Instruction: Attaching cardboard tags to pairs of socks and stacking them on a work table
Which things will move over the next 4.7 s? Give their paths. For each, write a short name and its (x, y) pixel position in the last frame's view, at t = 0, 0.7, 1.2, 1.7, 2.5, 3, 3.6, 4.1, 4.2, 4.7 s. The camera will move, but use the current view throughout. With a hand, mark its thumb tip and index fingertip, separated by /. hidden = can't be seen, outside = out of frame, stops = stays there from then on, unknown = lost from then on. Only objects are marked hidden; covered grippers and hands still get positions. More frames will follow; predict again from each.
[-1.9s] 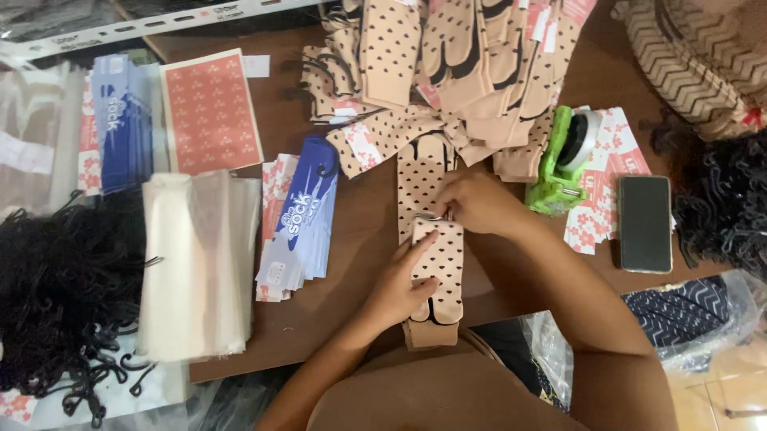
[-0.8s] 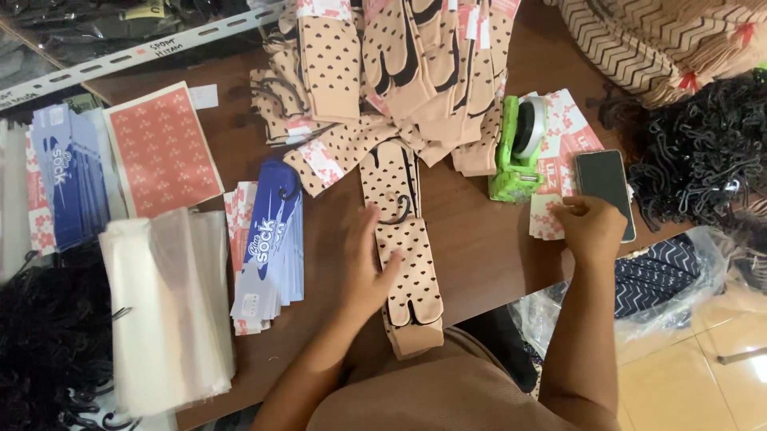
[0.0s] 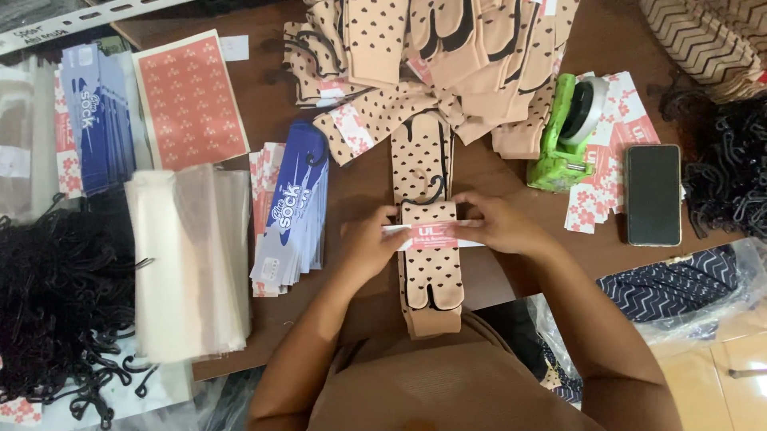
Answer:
beige heart-patterned sock pair: (431, 263) (413, 188) (406, 188) (410, 189) (414, 186) (454, 8) stops
beige heart-patterned sock pair: (421, 165) (421, 165) (421, 165) (421, 165) (421, 165) (421, 165) (424, 216) (423, 262) stops
pink floral cardboard tag: (434, 236) (466, 195) (428, 219) (429, 216) (435, 213) hidden hidden hidden hidden outside
black plastic hook: (431, 190) (445, 249) (444, 250) (448, 251) (457, 245) hidden hidden hidden hidden hidden
left hand: (414, 233)/(397, 207) (411, 238)/(413, 233) (415, 219)/(417, 207) (411, 220)/(417, 201) (407, 230)/(423, 191) (463, 274)/(466, 234) (467, 289)/(462, 244) (387, 201)/(421, 216) (407, 228)/(414, 225) (415, 248)/(416, 228)
right hand: (454, 231)/(450, 200) (467, 199)/(474, 182) (439, 229)/(448, 198) (571, 173)/(572, 179) (476, 212)/(479, 187) (489, 7)/outside (435, 125)/(432, 116) (459, 270)/(456, 257) (505, 269)/(494, 252) (659, 84)/(683, 94)

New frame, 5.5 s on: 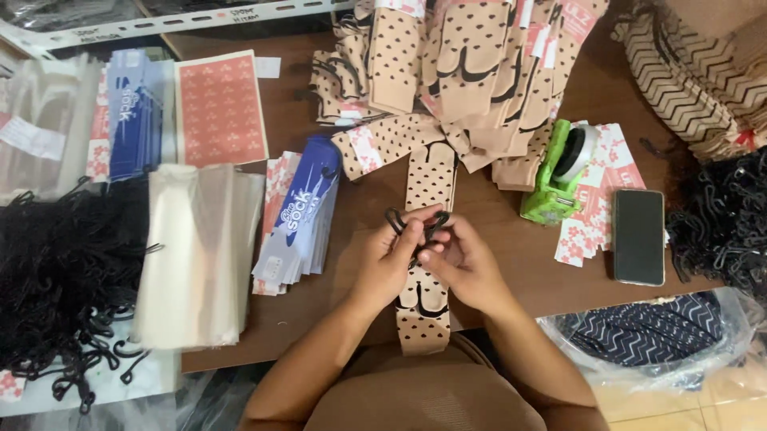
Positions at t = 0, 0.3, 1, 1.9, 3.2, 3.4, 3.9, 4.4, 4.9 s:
beige heart-patterned sock pair: (423, 290) (423, 290) (434, 275) (426, 280) (427, 268) (423, 262) (418, 267) (421, 269) (455, 235)
pink floral cardboard tag: hidden hidden hidden hidden (591, 214) (609, 212) (645, 190) (424, 245) hidden
black plastic hook: (401, 225) (422, 249) (422, 229) (401, 226) (430, 200) (430, 200) (430, 200) (430, 200) (481, 269)
black plastic hook: (435, 224) (458, 274) hidden hidden hidden hidden hidden hidden hidden
left hand: (427, 220)/(442, 206) (402, 225)/(429, 228) (433, 240)/(450, 229) (423, 293)/(432, 248) (449, 269)/(433, 211) (414, 264)/(405, 226) (398, 306)/(396, 301) (411, 245)/(406, 219) (420, 239)/(413, 226)
right hand: (421, 260)/(430, 219) (450, 251)/(446, 240) (740, 149)/(734, 152) (394, 234)/(389, 219) (571, 234)/(590, 237) (591, 240)/(594, 238) (622, 224)/(623, 215) (442, 239)/(438, 215) (465, 250)/(470, 227)

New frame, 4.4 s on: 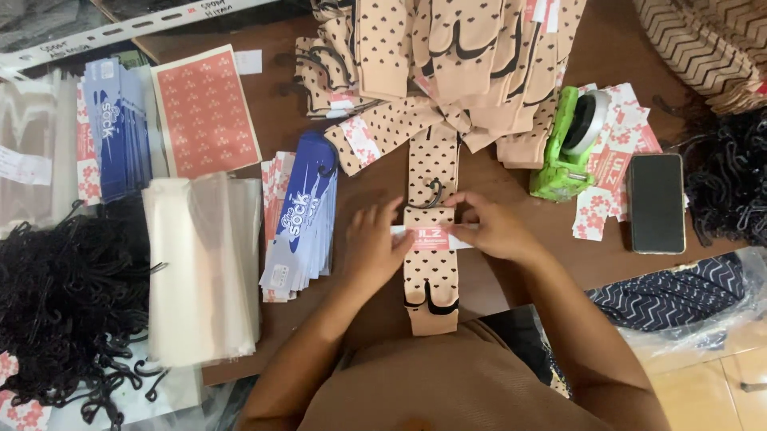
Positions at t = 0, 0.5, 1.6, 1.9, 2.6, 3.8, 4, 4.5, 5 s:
beige heart-patterned sock pair: (430, 266) (463, 231) (423, 209) (424, 208) (424, 207) (349, 71) stops
beige heart-patterned sock pair: (433, 162) (433, 162) (433, 162) (433, 162) (433, 162) (444, 259) (441, 263) (434, 264) (426, 271)
pink floral cardboard tag: (431, 237) hidden (439, 233) (441, 233) (443, 231) (338, 49) stops
black plastic hook: (434, 193) (494, 268) (463, 268) (465, 268) (464, 263) hidden hidden hidden hidden
left hand: (418, 243)/(411, 216) (427, 242)/(419, 231) (429, 237)/(430, 214) (430, 237)/(431, 214) (414, 240)/(434, 221) (395, 181)/(438, 207) (430, 242)/(424, 223) (434, 260)/(409, 227) (428, 268)/(395, 246)
right hand: (450, 234)/(443, 208) (475, 245)/(479, 221) (585, 168)/(598, 170) (578, 190)/(577, 199) (488, 239)/(495, 223) (458, 232)/(444, 209) (536, 256)/(521, 244) (672, 107)/(686, 99) (375, 215)/(368, 203)

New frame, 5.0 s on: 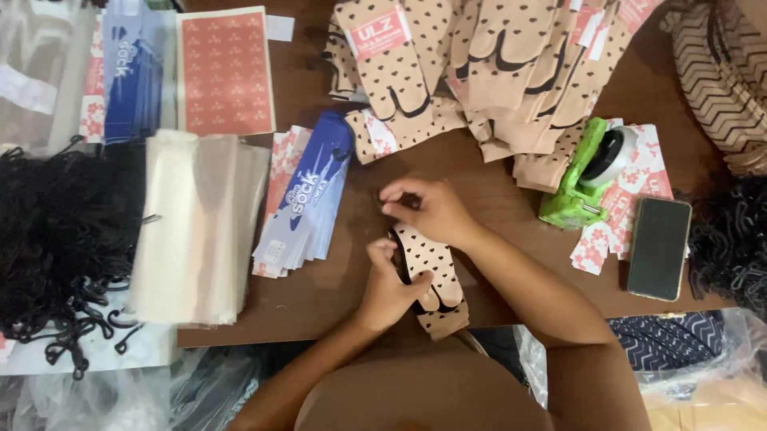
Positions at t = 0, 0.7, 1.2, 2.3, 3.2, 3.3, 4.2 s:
beige heart-patterned sock pair: (430, 275) (430, 272) (425, 261) (426, 265) (433, 185) (433, 203) (434, 208)
pink floral cardboard tag: hidden hidden hidden (430, 224) (491, 199) (484, 206) (447, 234)
black plastic hook: (405, 201) (402, 205) (437, 195) (437, 195) (466, 256) (469, 263) (462, 276)
left hand: (429, 272)/(400, 244) (426, 275)/(436, 224) (428, 286)/(430, 233) (389, 264)/(381, 248) (435, 238)/(435, 237) (430, 250)/(430, 247) (428, 236)/(437, 226)
right hand: (388, 209)/(383, 197) (418, 204)/(406, 204) (584, 212)/(574, 198) (468, 229)/(462, 203) (470, 221)/(458, 211) (476, 215)/(474, 201) (610, 197)/(614, 207)

